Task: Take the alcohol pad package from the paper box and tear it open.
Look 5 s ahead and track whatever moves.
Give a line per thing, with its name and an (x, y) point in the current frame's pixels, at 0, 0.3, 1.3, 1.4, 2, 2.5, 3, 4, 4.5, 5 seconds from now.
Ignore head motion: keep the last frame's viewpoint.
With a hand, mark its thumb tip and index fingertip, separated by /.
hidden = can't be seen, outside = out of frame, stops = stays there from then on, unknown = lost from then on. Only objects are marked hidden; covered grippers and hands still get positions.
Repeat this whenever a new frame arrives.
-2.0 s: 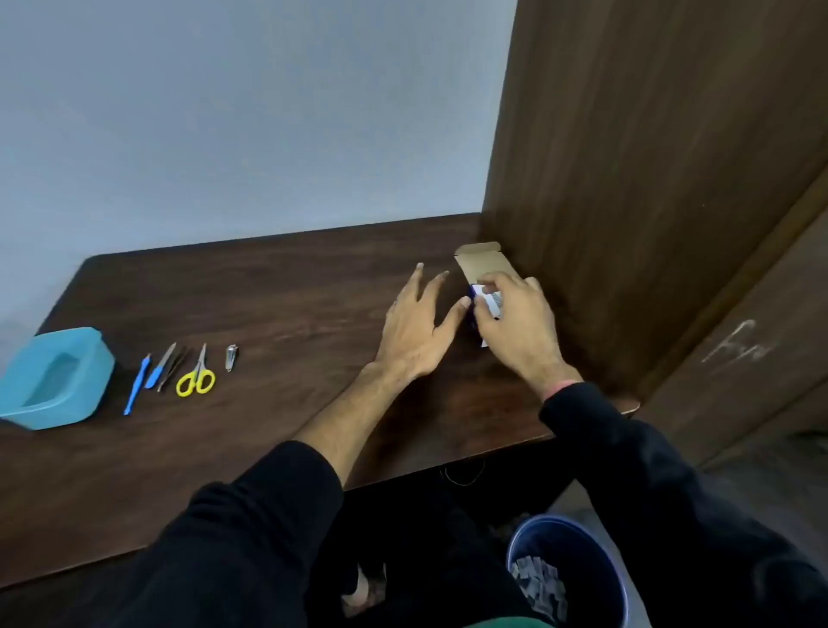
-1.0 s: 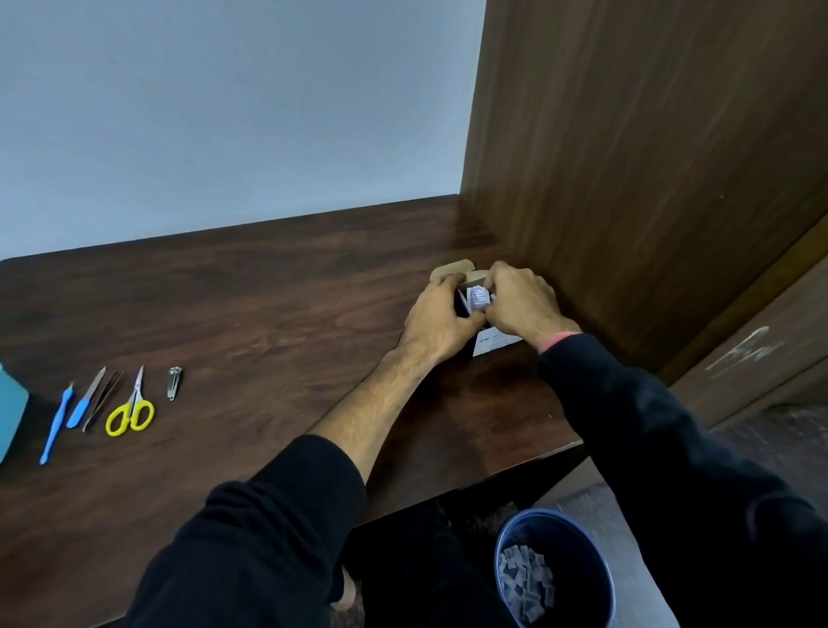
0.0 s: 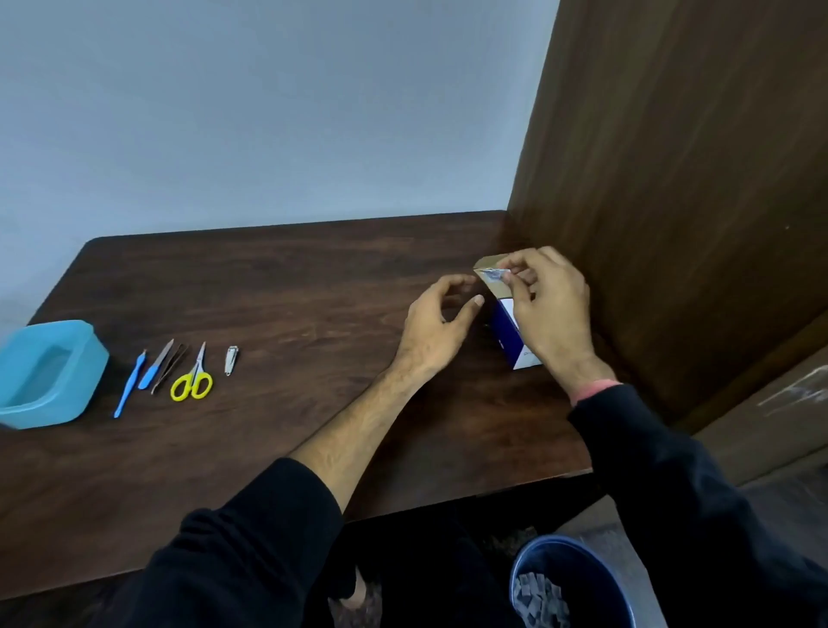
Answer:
small white printed alcohol pad package: (494, 273) (411, 296) (364, 282) stops
left hand: (478, 298)/(472, 282) (409, 298)/(410, 290) (355, 283)/(351, 273) (358, 283)/(354, 275) (369, 283)/(369, 279) (364, 281)/(363, 266) (366, 277)/(358, 269) (364, 275)/(358, 278) (377, 287)/(365, 283) (361, 276)/(358, 278)
right hand: (512, 276)/(502, 268) (430, 302)/(422, 294) (383, 278)/(384, 273) (382, 277)/(383, 273) (376, 282)/(379, 273) (374, 278)/(376, 271) (382, 284)/(381, 265) (379, 281)/(377, 267) (381, 283)/(378, 270) (382, 284)/(377, 276)

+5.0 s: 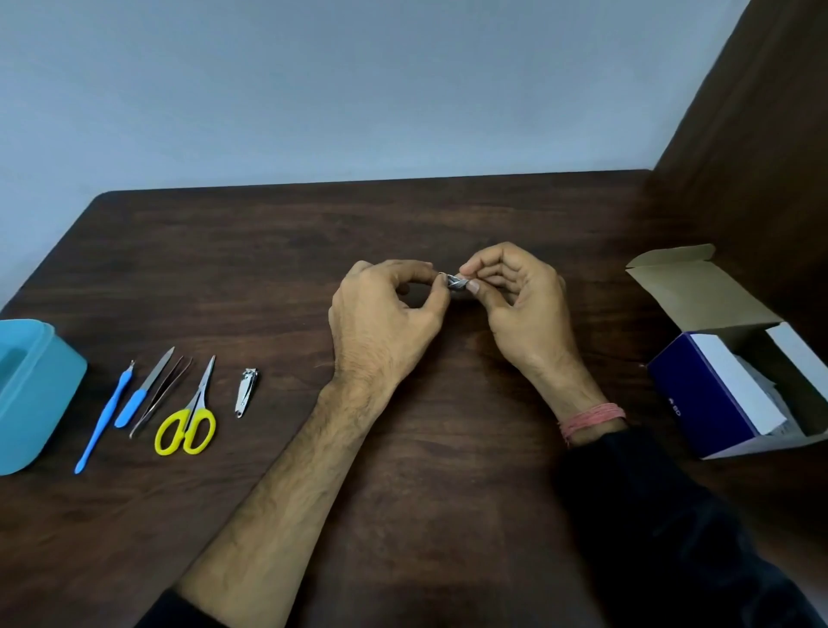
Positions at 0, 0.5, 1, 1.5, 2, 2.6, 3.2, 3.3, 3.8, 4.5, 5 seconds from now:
small white printed alcohol pad package: (455, 281) (458, 288) (458, 288) (456, 299) (462, 299) (459, 294) (462, 287) (465, 286) (469, 288) (498, 324) (498, 328)
white alcohol pad: hidden hidden hidden hidden hidden (446, 286) (425, 264) (423, 264) (440, 288) hidden hidden
left hand: (445, 274)/(439, 275) (451, 288)/(451, 279) (448, 291)/(452, 279) (449, 305)/(437, 298) (451, 305)/(449, 296) (447, 292)/(440, 281) (417, 263)/(404, 267) (415, 264)/(404, 263) (460, 286)/(452, 283) (492, 310)/(469, 325) (484, 322)/(483, 307)
right hand: (474, 284)/(468, 274) (474, 285)/(468, 269) (475, 283)/(468, 269) (470, 289)/(462, 268) (470, 286)/(467, 259) (473, 281)/(465, 264) (480, 279)/(472, 268) (481, 278)/(469, 274) (471, 290)/(483, 271) (495, 313)/(527, 310) (508, 325)/(506, 311)

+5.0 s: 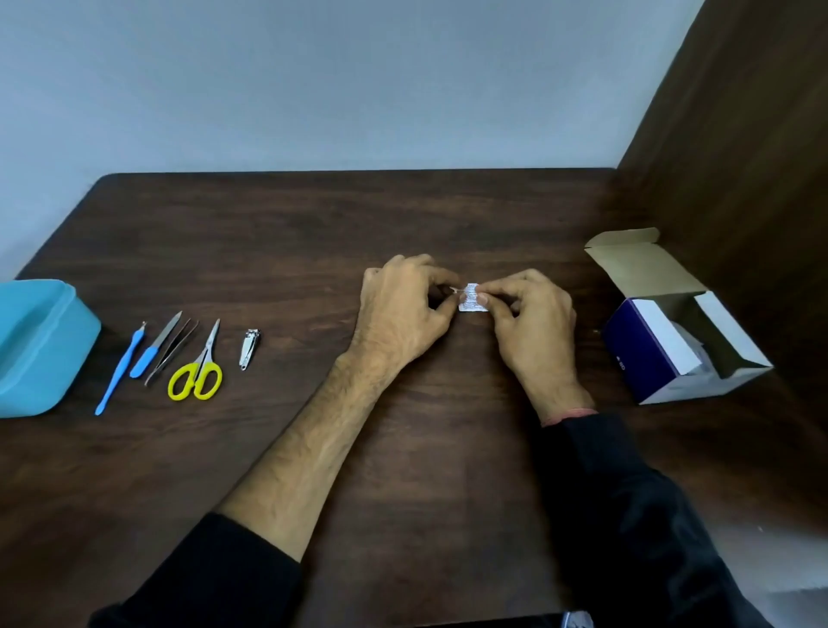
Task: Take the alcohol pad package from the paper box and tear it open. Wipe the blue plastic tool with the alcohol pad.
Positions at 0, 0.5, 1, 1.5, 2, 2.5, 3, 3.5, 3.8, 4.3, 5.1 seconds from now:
white alcohol pad: hidden hidden (359, 367) (312, 384) (297, 391) (357, 336) (387, 275) (394, 238) (383, 237) stops
blue plastic cuticle tool: (120, 369) (120, 369) (120, 369) (121, 366) (114, 376) (347, 360) (381, 317) (377, 269) (370, 264) (371, 271) (371, 272)
left hand: (461, 292)/(461, 280) (452, 289)/(461, 283) (354, 381)/(326, 357) (100, 379)/(74, 372) (96, 403)/(81, 414) (324, 406)/(327, 422) (369, 344)/(359, 351) (372, 272)/(388, 274) stops
right hand: (483, 295)/(481, 284) (489, 293)/(478, 268) (365, 365)/(356, 360) (317, 384)/(313, 374) (303, 391)/(298, 383) (362, 343)/(357, 328) (387, 277)/(383, 270) (403, 242)/(396, 240) (403, 240)/(385, 235) (386, 252)/(380, 253) (386, 253)/(383, 255)

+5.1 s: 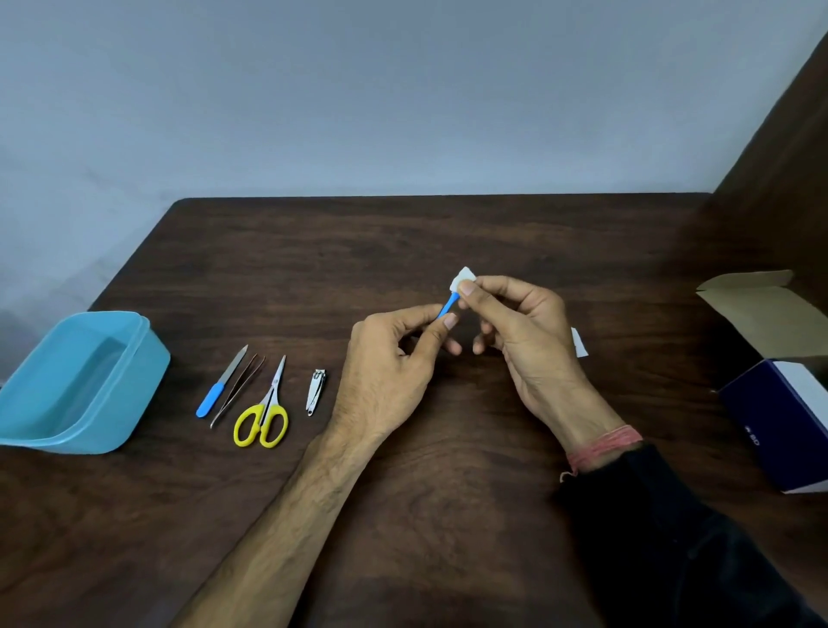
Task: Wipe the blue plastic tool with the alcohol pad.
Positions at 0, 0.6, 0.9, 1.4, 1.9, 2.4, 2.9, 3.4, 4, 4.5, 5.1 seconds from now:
left hand: (447, 313)/(462, 314) (447, 314)/(462, 310) (447, 310)/(460, 311) (439, 303)/(452, 294) (444, 311)/(452, 299) (447, 313)/(460, 300) (446, 314)/(458, 302) (446, 314)/(460, 304) (446, 313)/(461, 308) (436, 303)/(452, 314) (444, 312)/(453, 301)
right hand: (466, 292)/(463, 293) (471, 288)/(468, 291) (475, 286)/(472, 286) (472, 290)/(464, 286) (475, 289)/(465, 286) (476, 286)/(469, 288) (474, 290)/(470, 293) (473, 290)/(470, 294) (474, 292)/(470, 292) (483, 287)/(475, 286) (473, 293)/(465, 286)

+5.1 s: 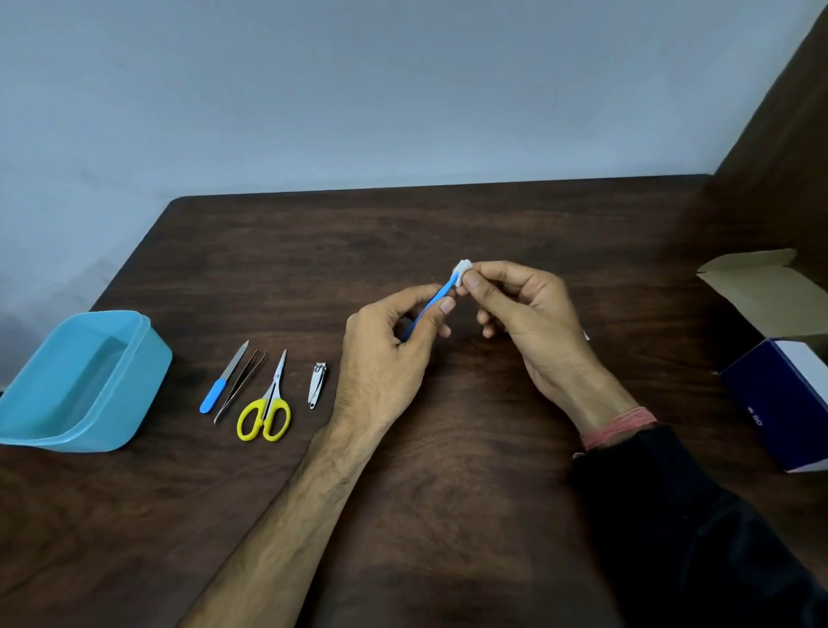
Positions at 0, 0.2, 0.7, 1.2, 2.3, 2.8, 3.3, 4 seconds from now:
blue plastic cuticle tool: (436, 299) (443, 299) (441, 304) (448, 298) stops
left hand: (443, 302)/(451, 291) (445, 303)/(455, 292) (447, 306)/(457, 295) (447, 302)/(463, 301) (449, 303)/(471, 330) (448, 303)/(468, 306) (447, 306)/(465, 287) (444, 310)/(461, 293)
right hand: (471, 282)/(463, 275) (462, 293)/(460, 284) (457, 295)/(457, 297) (461, 296)/(457, 283) (469, 286)/(461, 291) (463, 290)/(457, 292) (470, 283)/(466, 287) (468, 291)/(463, 292)

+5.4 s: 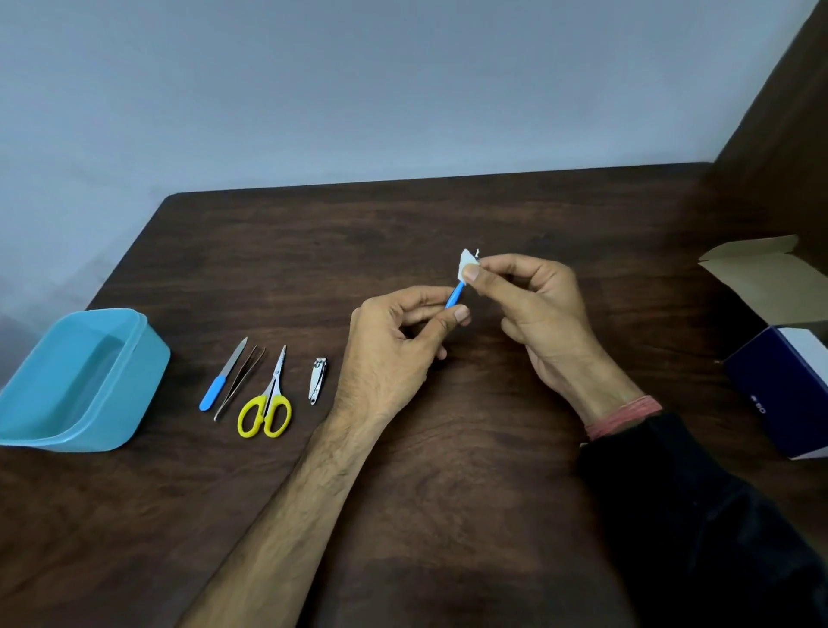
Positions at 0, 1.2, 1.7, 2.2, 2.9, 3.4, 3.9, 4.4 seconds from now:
white alcohol pad: (467, 264) (470, 263) (486, 247) (489, 251) (482, 252) (485, 253) (483, 260) (468, 269)
blue plastic cuticle tool: (454, 298) (465, 293) (469, 288) (458, 278) (455, 273) (452, 274) (457, 275) (448, 272)
left hand: (455, 308)/(458, 294) (454, 302)/(469, 304) (455, 302)/(469, 304) (444, 292)/(460, 296) (440, 291)/(456, 294) (438, 292)/(454, 294) (443, 293)/(459, 297) (435, 290)/(451, 289)
right hand: (475, 275)/(472, 276) (481, 268)/(474, 256) (493, 262)/(490, 248) (494, 265)/(485, 241) (496, 257)/(491, 249) (489, 269)/(486, 251) (490, 264)/(486, 251) (481, 274)/(473, 261)

